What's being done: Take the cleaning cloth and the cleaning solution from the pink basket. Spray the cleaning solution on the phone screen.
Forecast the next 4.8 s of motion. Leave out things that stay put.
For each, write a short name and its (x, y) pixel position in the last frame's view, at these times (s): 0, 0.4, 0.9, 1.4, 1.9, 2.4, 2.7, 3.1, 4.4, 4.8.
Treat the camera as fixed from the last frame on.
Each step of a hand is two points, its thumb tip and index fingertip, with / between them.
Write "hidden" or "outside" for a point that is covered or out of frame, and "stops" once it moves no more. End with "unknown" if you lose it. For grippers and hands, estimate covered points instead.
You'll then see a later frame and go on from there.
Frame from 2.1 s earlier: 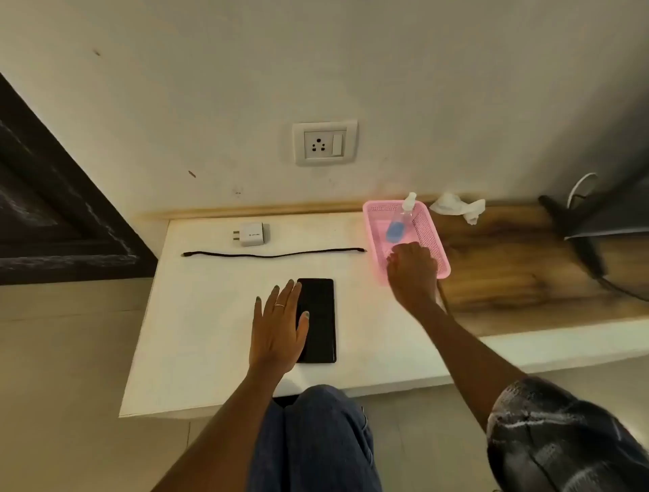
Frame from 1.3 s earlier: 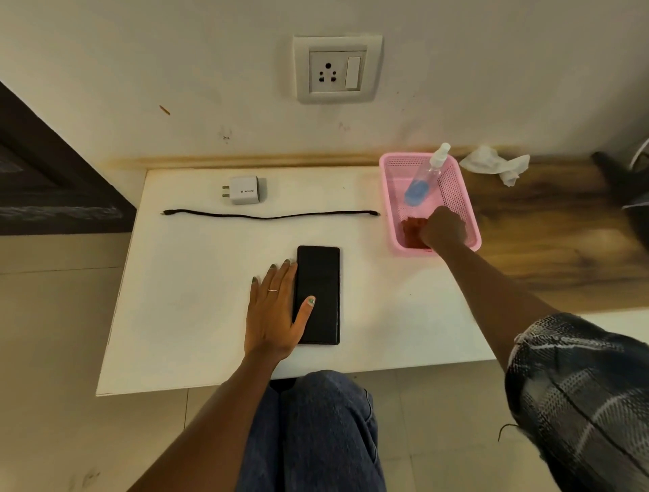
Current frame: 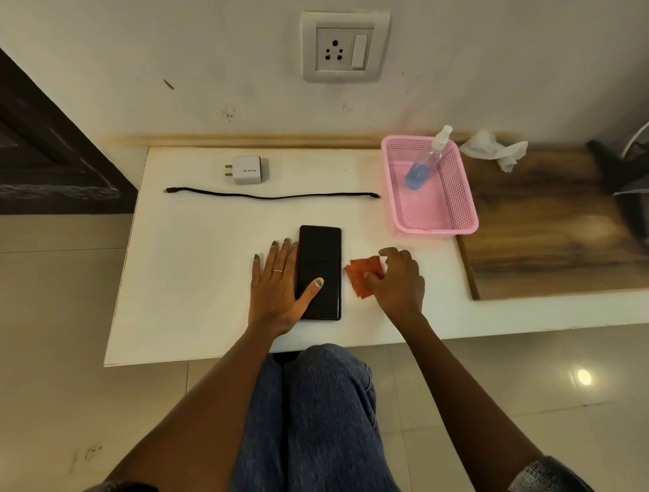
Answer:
black smartphone: (319, 273) (319, 273) (319, 273) (319, 273) (320, 271) (316, 266) (302, 258) (286, 275) (274, 357) (263, 357)
clear spray bottle of blue solution: (425, 163) (425, 163) (425, 160) (436, 153) (391, 232) (390, 281) (393, 284) (395, 329) outside outside
left hand: (319, 279)/(292, 242) (319, 279)/(293, 242) (318, 279)/(292, 242) (318, 277)/(292, 242) (304, 261)/(293, 259) (304, 254)/(296, 253) (282, 247)/(278, 250) (238, 262)/(281, 263) (207, 356)/(291, 335) (196, 350)/(280, 342)
right hand: (369, 266)/(383, 251) (421, 176)/(437, 165) (419, 151)/(451, 141) (432, 144)/(459, 138) (384, 228)/(411, 216) (385, 275)/(410, 262) (386, 275)/(415, 259) (398, 297)/(421, 267) (310, 402)/(336, 301) (322, 405)/(347, 312)

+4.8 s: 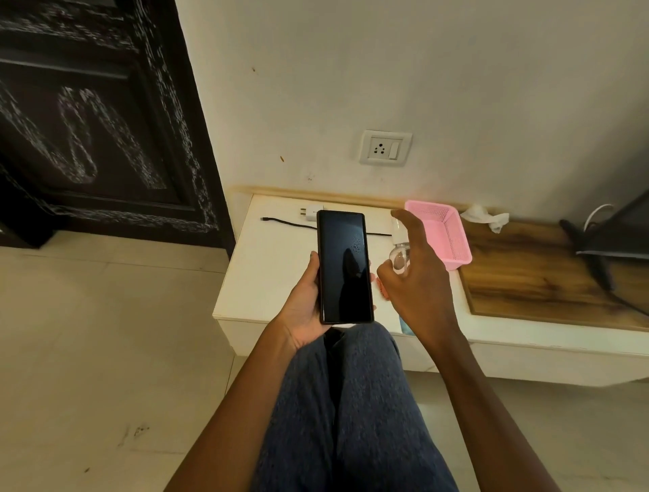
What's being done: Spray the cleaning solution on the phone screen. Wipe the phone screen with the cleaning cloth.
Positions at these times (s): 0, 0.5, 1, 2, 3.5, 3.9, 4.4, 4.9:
black smartphone: (345, 267) (335, 263) (331, 266) (323, 269) (329, 279) (327, 292) (342, 306) (346, 311)
orange cleaning cloth: (382, 289) (382, 289) (382, 289) (382, 289) (392, 287) (383, 290) (384, 261) (362, 269)
clear spray bottle of blue solution: (402, 270) (389, 294) (394, 279) (359, 265) (359, 269) (359, 269) hidden hidden
left hand: (316, 256)/(355, 257) (307, 252)/(347, 254) (305, 253)/(346, 254) (303, 258)/(335, 259) (317, 265)/(348, 267) (308, 274)/(349, 276) (318, 276)/(365, 290) (324, 278)/(366, 296)
right hand: (379, 261)/(394, 211) (371, 290)/(381, 240) (383, 258)/(407, 224) (352, 265)/(364, 253) (391, 285)/(399, 281) (382, 281)/(392, 277) (383, 262)/(378, 252) (375, 285)/(368, 261)

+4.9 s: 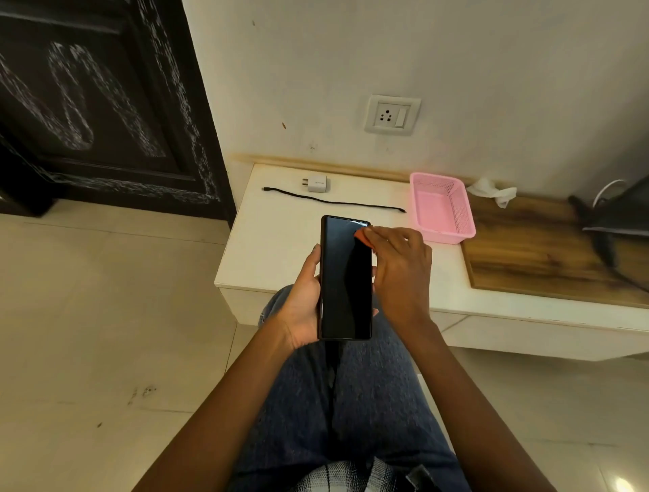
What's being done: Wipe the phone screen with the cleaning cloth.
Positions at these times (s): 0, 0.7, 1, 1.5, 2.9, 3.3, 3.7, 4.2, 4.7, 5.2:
black smartphone: (346, 278) (344, 274) (347, 277) (347, 279) (347, 285) (350, 286) (352, 286) (349, 283) (352, 290) (350, 289)
orange cleaning cloth: (363, 236) (350, 235) (356, 232) (350, 235) (350, 241) (350, 242) (348, 233) (352, 229) stops
left hand: (324, 245)/(367, 264) (321, 242)/(362, 260) (324, 246)/(365, 263) (325, 246)/(365, 264) (327, 250)/(368, 270) (330, 250)/(372, 272) (332, 248)/(372, 270) (331, 247)/(370, 269) (336, 251)/(376, 276) (334, 250)/(374, 275)
right hand: (376, 253)/(369, 229) (372, 267)/(356, 232) (378, 268)/(362, 231) (371, 271)/(355, 237) (372, 271)/(354, 239) (369, 266)/(352, 239) (368, 263)/(351, 235) (362, 264)/(342, 239) stops

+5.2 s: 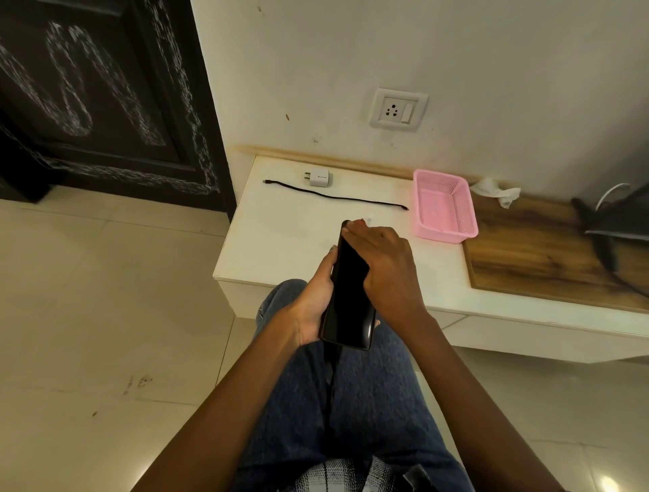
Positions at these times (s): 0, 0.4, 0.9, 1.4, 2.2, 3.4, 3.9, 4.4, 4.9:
black smartphone: (352, 286) (351, 287) (351, 289) (349, 288) (337, 284) stops
orange cleaning cloth: (358, 223) (355, 226) (349, 241) (353, 226) (333, 253) (342, 238) (344, 242) (351, 241) (352, 242)
left hand: (337, 246)/(377, 273) (336, 247)/(374, 273) (336, 248)/(375, 271) (334, 247)/(371, 267) (323, 246)/(358, 272) (327, 247)/(364, 270) stops
right hand: (366, 260)/(347, 233) (363, 265)/(343, 235) (361, 250)/(350, 230) (359, 261)/(345, 231) (348, 293)/(327, 265) (352, 277)/(337, 247) (357, 276)/(338, 249) (359, 284)/(344, 248) (361, 287)/(345, 250)

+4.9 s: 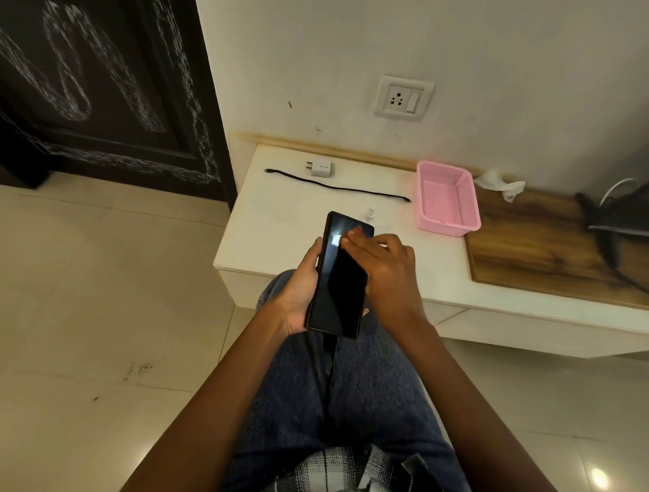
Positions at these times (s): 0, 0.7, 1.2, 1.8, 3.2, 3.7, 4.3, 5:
orange cleaning cloth: (355, 233) (350, 235) (343, 239) (336, 254) (344, 251) (346, 259) (364, 246) (363, 246)
left hand: (327, 238)/(365, 261) (329, 239)/(367, 264) (327, 238)/(365, 264) (322, 238)/(361, 265) (317, 236)/(358, 259) (314, 237)/(357, 260) (315, 231)/(360, 252) (311, 233)/(357, 252)
right hand: (363, 279)/(348, 241) (356, 270)/(341, 240) (360, 282)/(337, 247) (348, 294)/(328, 262) (358, 289)/(337, 259) (370, 293)/(342, 265) (388, 279)/(362, 249) (386, 280)/(359, 249)

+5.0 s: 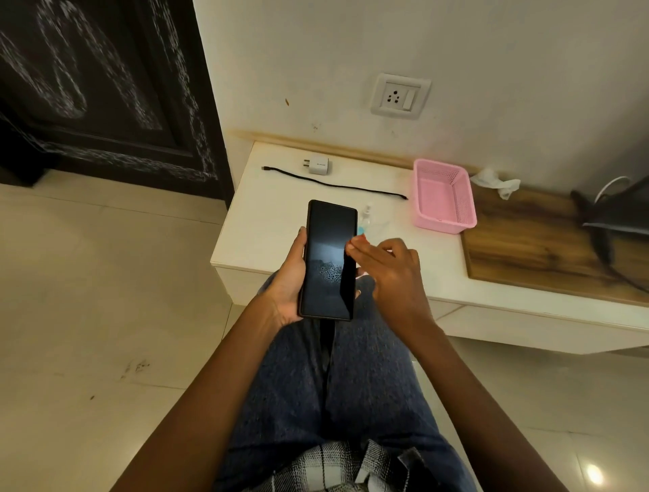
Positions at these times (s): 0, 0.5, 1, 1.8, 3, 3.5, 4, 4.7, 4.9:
black smartphone: (330, 260) (316, 256) (319, 256) (308, 248) (306, 244) (316, 250) stops
orange cleaning cloth: (359, 241) (346, 268) (349, 258) (343, 275) (309, 279) (312, 233) (311, 284) (328, 263) (332, 281)
left hand: (308, 228)/(353, 248) (293, 226)/(342, 245) (291, 227)/(342, 245) (278, 221)/(332, 232) (276, 221)/(327, 230) (294, 224)/(325, 236) (286, 224)/(336, 238) stops
right hand: (382, 275)/(355, 244) (364, 303)/(339, 275) (374, 292)/(345, 261) (364, 305)/(338, 279) (328, 308)/(299, 286) (328, 270)/(304, 239) (331, 319)/(303, 292) (348, 302)/(321, 268) (349, 314)/(323, 287)

